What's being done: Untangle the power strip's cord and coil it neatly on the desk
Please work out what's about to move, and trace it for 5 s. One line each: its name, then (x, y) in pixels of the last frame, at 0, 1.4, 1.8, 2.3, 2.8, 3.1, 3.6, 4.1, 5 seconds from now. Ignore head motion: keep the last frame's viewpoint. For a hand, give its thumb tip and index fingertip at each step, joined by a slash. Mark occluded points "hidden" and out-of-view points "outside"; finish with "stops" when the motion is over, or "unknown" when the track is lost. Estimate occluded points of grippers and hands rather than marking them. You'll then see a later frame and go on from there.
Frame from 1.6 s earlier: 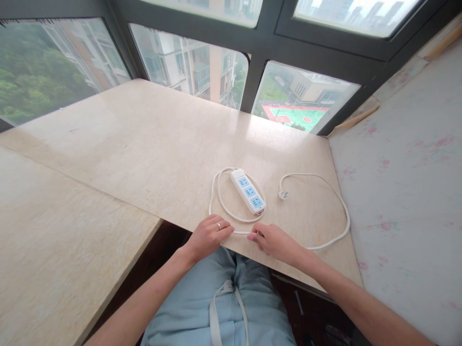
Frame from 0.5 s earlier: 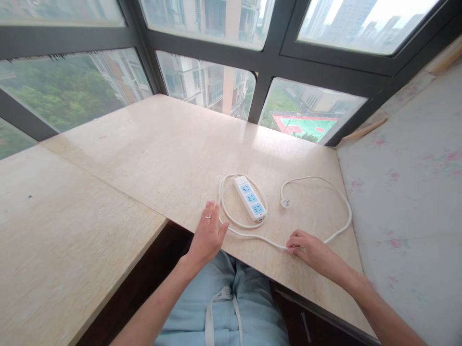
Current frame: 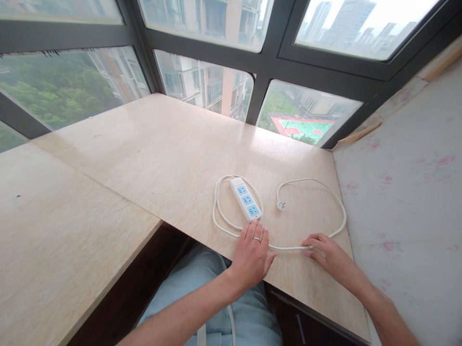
white power strip with cord: (246, 199) (246, 200) (233, 203) (229, 202) (229, 202) (232, 200) (231, 202) (244, 206) (228, 207)
left hand: (275, 254)/(267, 230) (240, 238)/(246, 244) (192, 220)/(202, 223) (196, 231)/(198, 215) (225, 209)/(215, 189) (249, 213)/(228, 191) (251, 209)/(247, 197) (253, 224)/(251, 225) (236, 231)/(237, 230)
right hand: (305, 249)/(301, 248) (291, 238)/(289, 239) (283, 236)/(284, 238) (264, 237)/(258, 234) (248, 214)/(239, 202) (253, 215)/(246, 204) (278, 215)/(270, 200) (282, 243)/(278, 242) (257, 234)/(255, 236)

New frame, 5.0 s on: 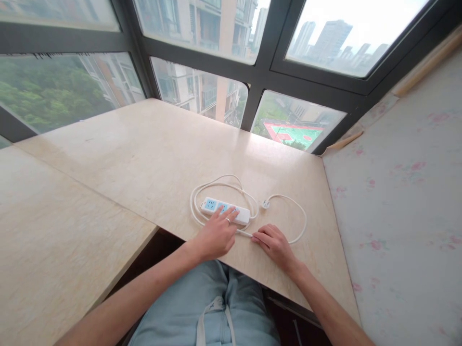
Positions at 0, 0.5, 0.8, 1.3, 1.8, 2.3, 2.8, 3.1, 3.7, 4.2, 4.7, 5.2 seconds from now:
white power strip with cord: (226, 211) (225, 210) (225, 210) (206, 210) (201, 207) (202, 208) (203, 207) (203, 207) (203, 206) (204, 204) (221, 199) (257, 197)
left hand: (234, 235)/(235, 234) (238, 241)/(241, 232) (228, 240)/(235, 243) (178, 223)/(191, 231) (182, 236)/(198, 228) (214, 257)/(208, 234) (221, 248)/(224, 246) (217, 251)/(222, 255) (203, 255)/(207, 257) (216, 210)/(195, 195) (223, 213)/(222, 190) (250, 210)/(261, 191)
right hand: (254, 238)/(252, 239) (249, 243)/(246, 241) (264, 246)/(260, 245) (265, 233)/(261, 232) (260, 231)/(251, 232) (244, 255)/(238, 250) (250, 239)/(246, 239) (255, 234)/(252, 230) (242, 207)/(249, 195) (247, 201)/(249, 196) (263, 212)/(262, 201) (294, 223)/(293, 216)

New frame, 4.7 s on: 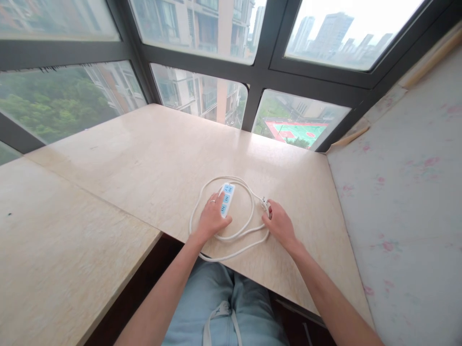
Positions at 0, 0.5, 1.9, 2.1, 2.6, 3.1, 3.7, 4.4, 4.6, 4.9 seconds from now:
white power strip with cord: (224, 202) (260, 198) (246, 193) (240, 192) (238, 190) (237, 188) (235, 189) (234, 191) (234, 190) (237, 188)
left hand: (227, 216)/(224, 193) (254, 213)/(264, 192) (236, 204)/(246, 189) (231, 202)/(241, 187) (232, 201)/(237, 185) (230, 198)/(222, 185) (230, 194)/(219, 180) (241, 184)/(238, 176) (247, 187)/(240, 174) (251, 194)/(241, 175)
right hand: (267, 214)/(266, 202) (300, 225)/(299, 217) (335, 216)/(335, 209) (333, 208)/(332, 201) (306, 191)/(312, 183) (263, 186)/(260, 185) (263, 183)/(261, 185) (247, 186)/(248, 175) (249, 184)/(249, 175) (268, 177)/(261, 175)

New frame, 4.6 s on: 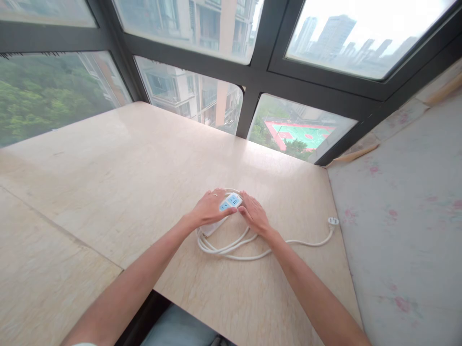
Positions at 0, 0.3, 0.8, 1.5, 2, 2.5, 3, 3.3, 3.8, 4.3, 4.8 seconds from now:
white power strip with cord: (222, 212) (225, 210) (227, 211) (233, 213) (248, 225) (245, 223) (245, 224) (251, 230) (260, 232) (260, 234) (266, 228)
left hand: (236, 211)/(230, 193) (241, 218)/(230, 194) (239, 215)/(233, 199) (243, 225)/(247, 208) (256, 238)/(267, 225) (231, 222)/(229, 207) (216, 231)/(216, 215) (221, 220)/(228, 206) (229, 236)/(217, 219) (220, 239)/(223, 227) (224, 237)/(228, 214)
right hand: (239, 208)/(240, 193) (260, 201)/(254, 196) (311, 236)/(320, 231) (300, 208)/(296, 206) (265, 198)/(260, 194) (247, 208)/(245, 195) (238, 232)/(247, 200) (249, 237)/(261, 215) (257, 240)/(270, 228) (257, 241)/(266, 237) (263, 237)/(272, 230)

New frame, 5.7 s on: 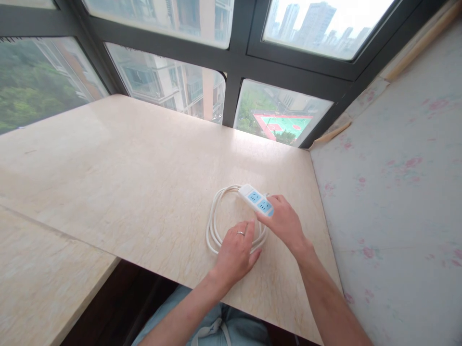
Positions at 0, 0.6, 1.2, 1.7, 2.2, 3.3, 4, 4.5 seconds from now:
white power strip with cord: (258, 202) (271, 189) (269, 194) (272, 194) stops
left hand: (258, 248)/(257, 223) (260, 246)/(256, 236) (233, 211)/(224, 194) (233, 206)/(228, 187) (231, 204)/(228, 187) (226, 202)/(227, 197) (222, 198)/(224, 190) (227, 203)/(228, 191)
right hand: (261, 213)/(263, 207) (273, 196)/(275, 188) (271, 203)/(273, 193) (272, 202)/(276, 193) (276, 222)/(283, 214) (317, 247)/(314, 239) (330, 243)/(324, 233) (330, 203)/(328, 205)

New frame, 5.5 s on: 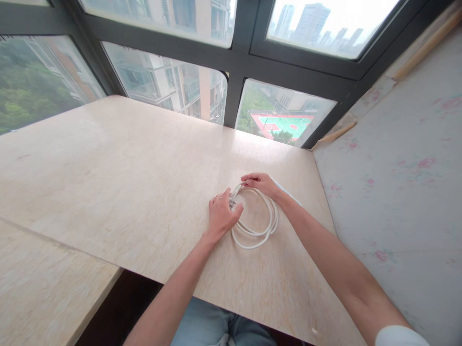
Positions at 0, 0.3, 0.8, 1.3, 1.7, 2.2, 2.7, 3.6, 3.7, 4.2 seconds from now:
white power strip with cord: (273, 191) (280, 192) (283, 193) (284, 190) (284, 190) (279, 189) (304, 203) (324, 189) (325, 187) (335, 192)
left hand: (238, 204)/(232, 189) (245, 195)/(244, 180) (241, 193)/(250, 187) (245, 192)/(248, 190) (257, 223)/(259, 201) (250, 222)/(250, 203) (259, 214)/(256, 195) (281, 184)/(289, 169) (282, 182)/(289, 168) (273, 172)/(275, 167)
right hand: (244, 181)/(243, 179) (253, 195)/(247, 183) (253, 245)/(249, 231) (256, 235)/(254, 236) (276, 212)/(282, 194) (273, 195)/(280, 183) (296, 210)/(309, 202) (318, 191)/(313, 187) (318, 190)/(311, 186) (310, 202)/(303, 196)

